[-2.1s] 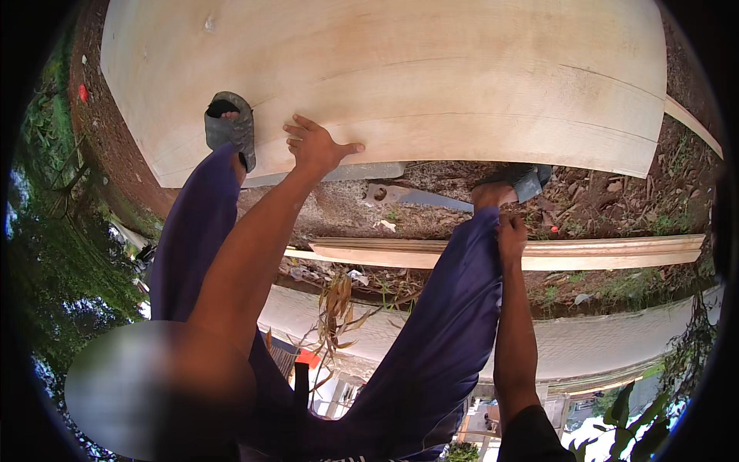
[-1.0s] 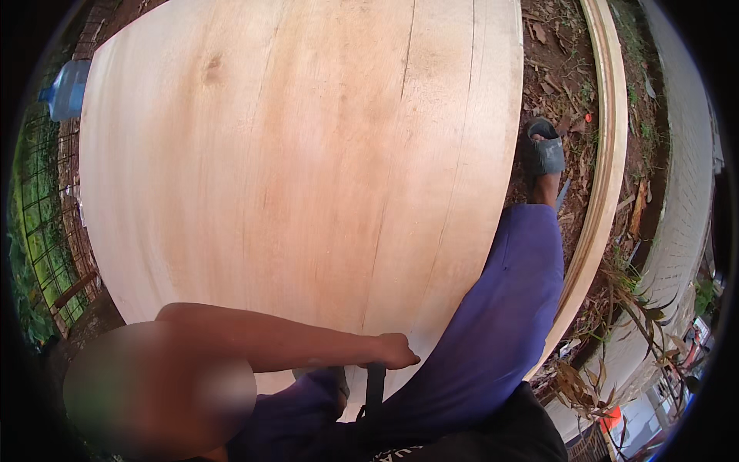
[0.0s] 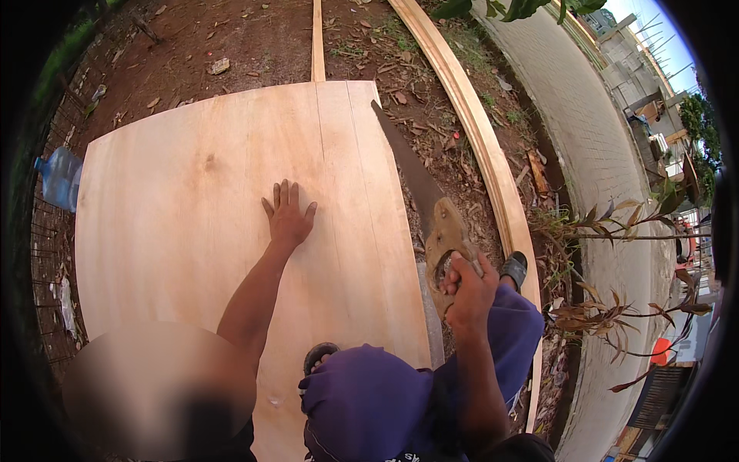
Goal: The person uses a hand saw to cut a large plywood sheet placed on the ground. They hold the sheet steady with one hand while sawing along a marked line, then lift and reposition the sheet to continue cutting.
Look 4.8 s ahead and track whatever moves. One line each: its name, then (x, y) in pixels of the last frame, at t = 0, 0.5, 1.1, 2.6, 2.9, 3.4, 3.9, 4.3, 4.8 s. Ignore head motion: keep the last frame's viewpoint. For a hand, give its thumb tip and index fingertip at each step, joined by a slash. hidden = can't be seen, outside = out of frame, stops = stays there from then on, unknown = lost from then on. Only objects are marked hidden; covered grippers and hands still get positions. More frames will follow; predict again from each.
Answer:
hand saw with wooden handle: (430, 208) (387, 234) (424, 228) (392, 214) (384, 183) (383, 213) (381, 191) (389, 219) (377, 185)
left hand: (314, 205)/(297, 185) (311, 218)/(296, 191) (314, 211)/(297, 186) (329, 223)/(313, 191) unknown
right hand: (455, 257)/(452, 247) (407, 288)/(409, 273) (421, 270)/(434, 253) (398, 261)/(406, 248) (385, 218)/(388, 211) (387, 253)/(393, 242) (382, 225)/(386, 216) (401, 260)/(402, 248) (385, 220)/(382, 216)

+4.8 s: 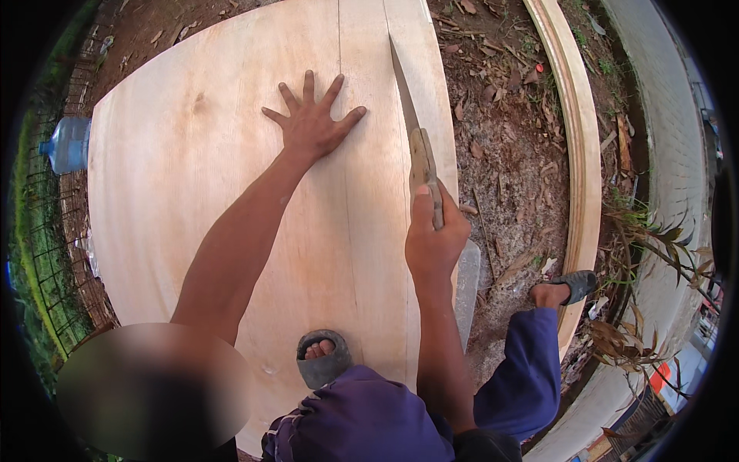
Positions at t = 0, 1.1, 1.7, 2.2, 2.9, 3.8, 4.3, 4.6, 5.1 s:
hand saw with wooden handle: (415, 133) (419, 95) (417, 127) (414, 105) (422, 175) (416, 102) (420, 121) (426, 222) (429, 220)
right hand: (424, 190)/(422, 179) (424, 137)/(418, 146) (424, 181)/(429, 165) (420, 153)/(417, 151) (429, 245)/(433, 223) (425, 145)/(418, 153) (426, 164)/(421, 176) (426, 299)/(437, 274) (427, 294)/(443, 271)

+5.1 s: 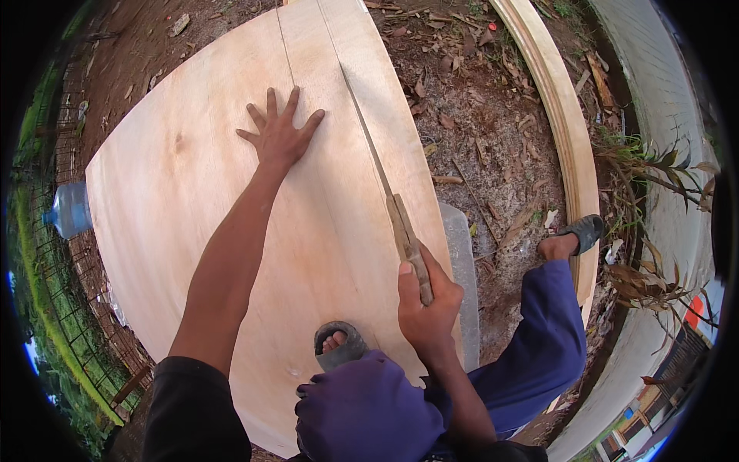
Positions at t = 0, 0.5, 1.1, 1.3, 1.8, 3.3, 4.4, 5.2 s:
hand saw with wooden handle: (389, 194) (365, 118) (399, 211) (375, 130) (373, 129) (373, 127) (378, 165) (377, 139)
right hand: (403, 264)/(417, 239) (372, 162)/(382, 168) (410, 290)/(422, 316) (380, 180)/(390, 204) (378, 183)/(388, 207) (379, 183)/(388, 206) (388, 234)/(395, 250) (388, 196)/(396, 213)

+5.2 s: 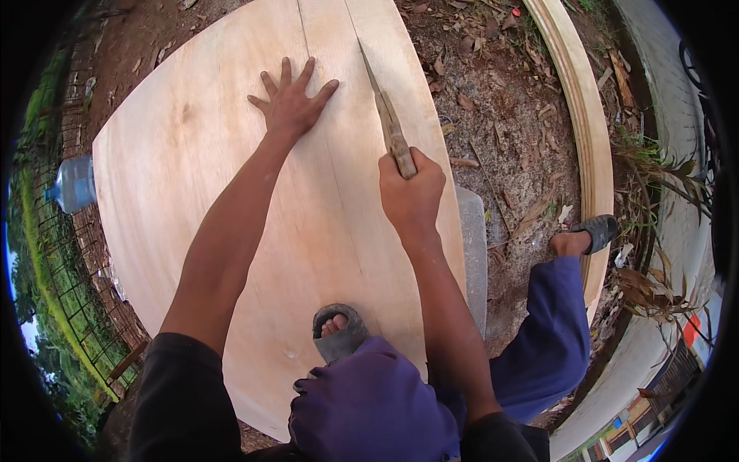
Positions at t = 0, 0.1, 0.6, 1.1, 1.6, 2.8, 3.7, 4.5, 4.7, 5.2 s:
hand saw with wooden handle: (385, 106) (382, 103) (380, 100) (382, 102) (382, 104) (416, 243) (393, 166) (394, 150) (397, 172) (398, 175)
right hand: (394, 167)/(403, 186) (388, 169)/(395, 188) (387, 159)/(396, 181) (390, 158)/(397, 181) (390, 160)/(400, 183) (430, 327)/(438, 345) (402, 232)/(411, 255) (401, 207)/(410, 230) (405, 239)/(416, 264) (410, 243)/(419, 268)

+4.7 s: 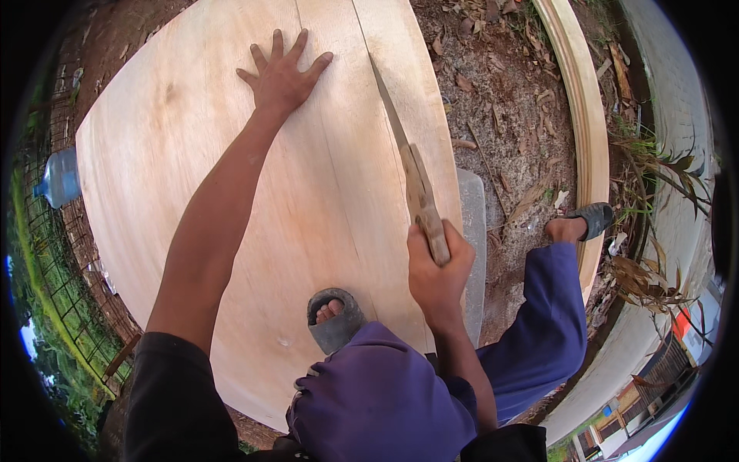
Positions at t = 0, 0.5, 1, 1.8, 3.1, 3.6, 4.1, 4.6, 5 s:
hand saw with wooden handle: (408, 154) (408, 158) (414, 174) (406, 134) (428, 243) (428, 245) (430, 242) (426, 231) (435, 267)
right hand: (414, 226)/(425, 253) (419, 231)/(428, 257) (419, 250)/(430, 274) (407, 195)/(418, 221) (436, 326)/(440, 343) (432, 324)/(439, 341) (434, 321)/(439, 337) (429, 308)/(434, 322) (439, 339)/(442, 351)

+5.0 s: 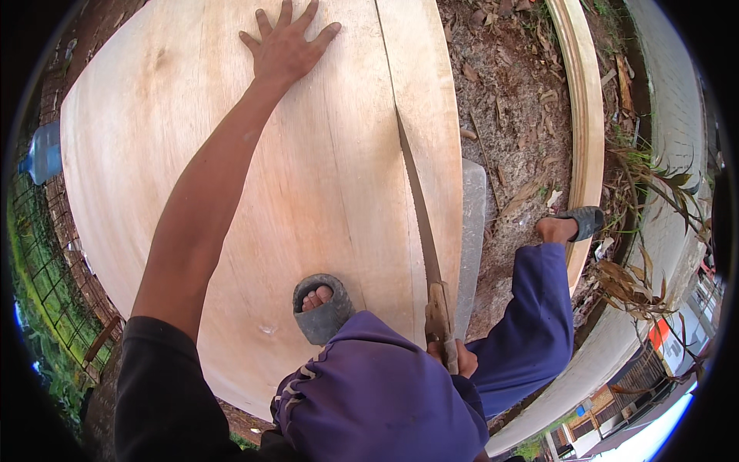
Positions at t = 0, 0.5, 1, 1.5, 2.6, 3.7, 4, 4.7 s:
hand saw with wooden handle: (430, 254) (426, 251) (413, 4) (354, 129) (356, 171) (326, 61) (335, 122) (333, 88)
left hand: (334, 30)/outside (333, 30)/(313, 2) (300, 27)/(290, 10) (298, 26)/(292, 7) (296, 37)/(297, 15) (302, 42)/(296, 18) unknown
right hand: (431, 329)/(434, 342) (430, 328)/(436, 347) (410, 95)/(423, 138) (361, 224)/(375, 253) (359, 302)/(372, 324) (327, 126)/(332, 153) (338, 211)/(344, 238) (342, 164)/(346, 189)

